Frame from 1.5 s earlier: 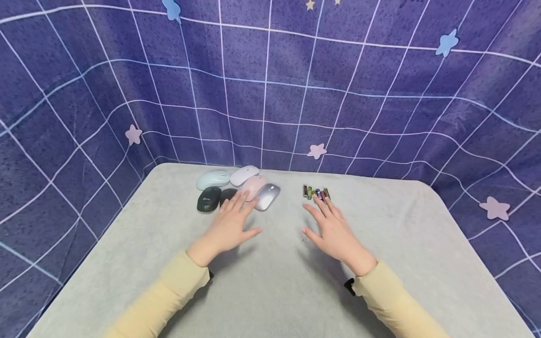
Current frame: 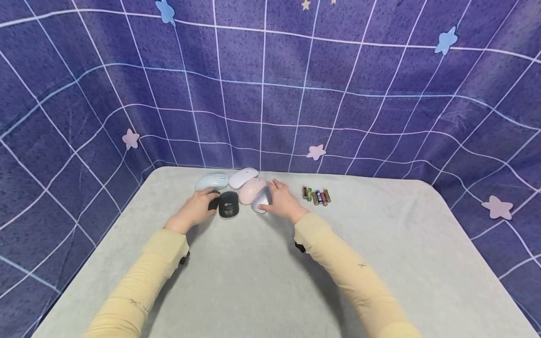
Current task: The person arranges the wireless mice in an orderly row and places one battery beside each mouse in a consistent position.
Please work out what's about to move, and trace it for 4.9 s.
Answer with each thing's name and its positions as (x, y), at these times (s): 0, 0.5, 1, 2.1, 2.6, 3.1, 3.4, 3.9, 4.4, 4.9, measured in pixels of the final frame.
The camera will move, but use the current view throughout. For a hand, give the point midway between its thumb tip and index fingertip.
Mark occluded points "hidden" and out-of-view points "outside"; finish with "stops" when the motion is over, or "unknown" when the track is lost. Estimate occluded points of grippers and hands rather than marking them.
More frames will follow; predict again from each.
silver wireless mouse: (265, 199) (263, 199) (262, 199) (265, 203) (270, 201) (285, 197) (298, 197) (315, 203) (329, 216) (337, 224)
right hand: (258, 194) (252, 198) (253, 198) (254, 205) (259, 203) (273, 200) (285, 201) (302, 207) (317, 221) (325, 229)

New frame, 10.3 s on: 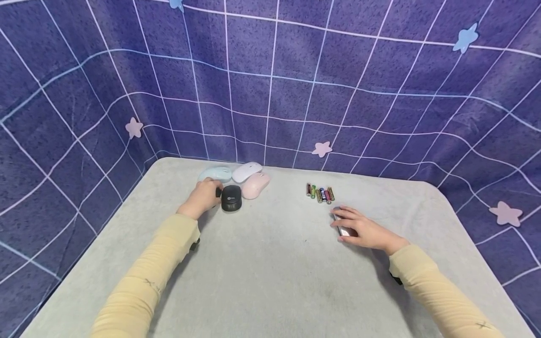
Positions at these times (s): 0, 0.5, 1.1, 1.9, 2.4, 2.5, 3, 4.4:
glossy black wireless mouse: (216, 193) (216, 193) (215, 193) (213, 196) (212, 194) (214, 193) (223, 194) (267, 201)
left hand: (215, 194) (214, 192) (213, 194) (212, 192) (212, 187) (214, 186) (223, 184) (268, 190)

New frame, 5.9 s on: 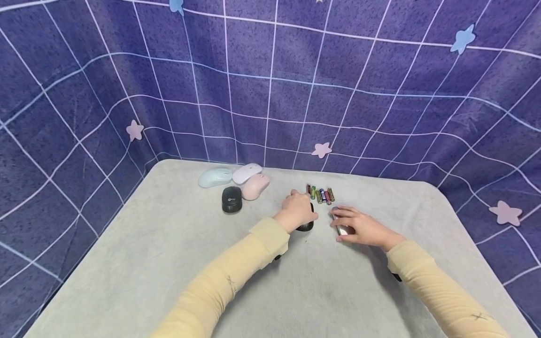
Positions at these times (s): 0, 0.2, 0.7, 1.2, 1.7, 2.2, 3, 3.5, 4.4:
left hand: (306, 208) (309, 210) (312, 212) (311, 212) (312, 212) (308, 205) (279, 189) (266, 181) (259, 182)

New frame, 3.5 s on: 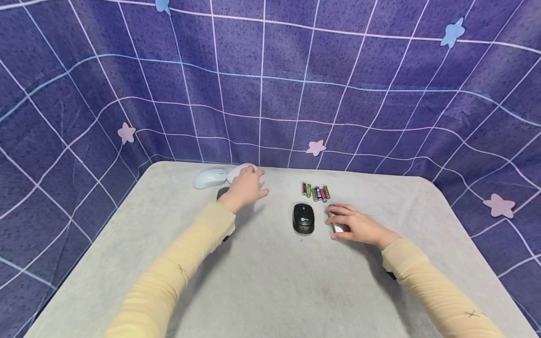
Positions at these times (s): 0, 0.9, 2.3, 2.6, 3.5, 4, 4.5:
pink wireless mouse: (251, 185) (254, 184) (256, 183) (256, 183) (259, 185) (264, 187) (267, 190)

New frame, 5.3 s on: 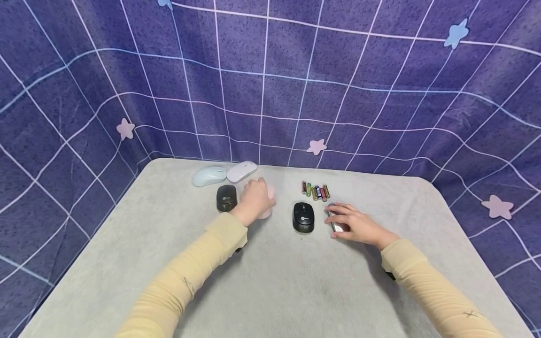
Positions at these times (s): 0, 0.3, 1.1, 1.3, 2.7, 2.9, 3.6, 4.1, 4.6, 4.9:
pink wireless mouse: (268, 201) (270, 209) (272, 215) (273, 215) (270, 214) stops
left hand: (262, 193) (265, 199) (268, 206) (269, 206) (268, 215) (269, 215) (266, 213) (256, 210) (242, 202) (233, 201)

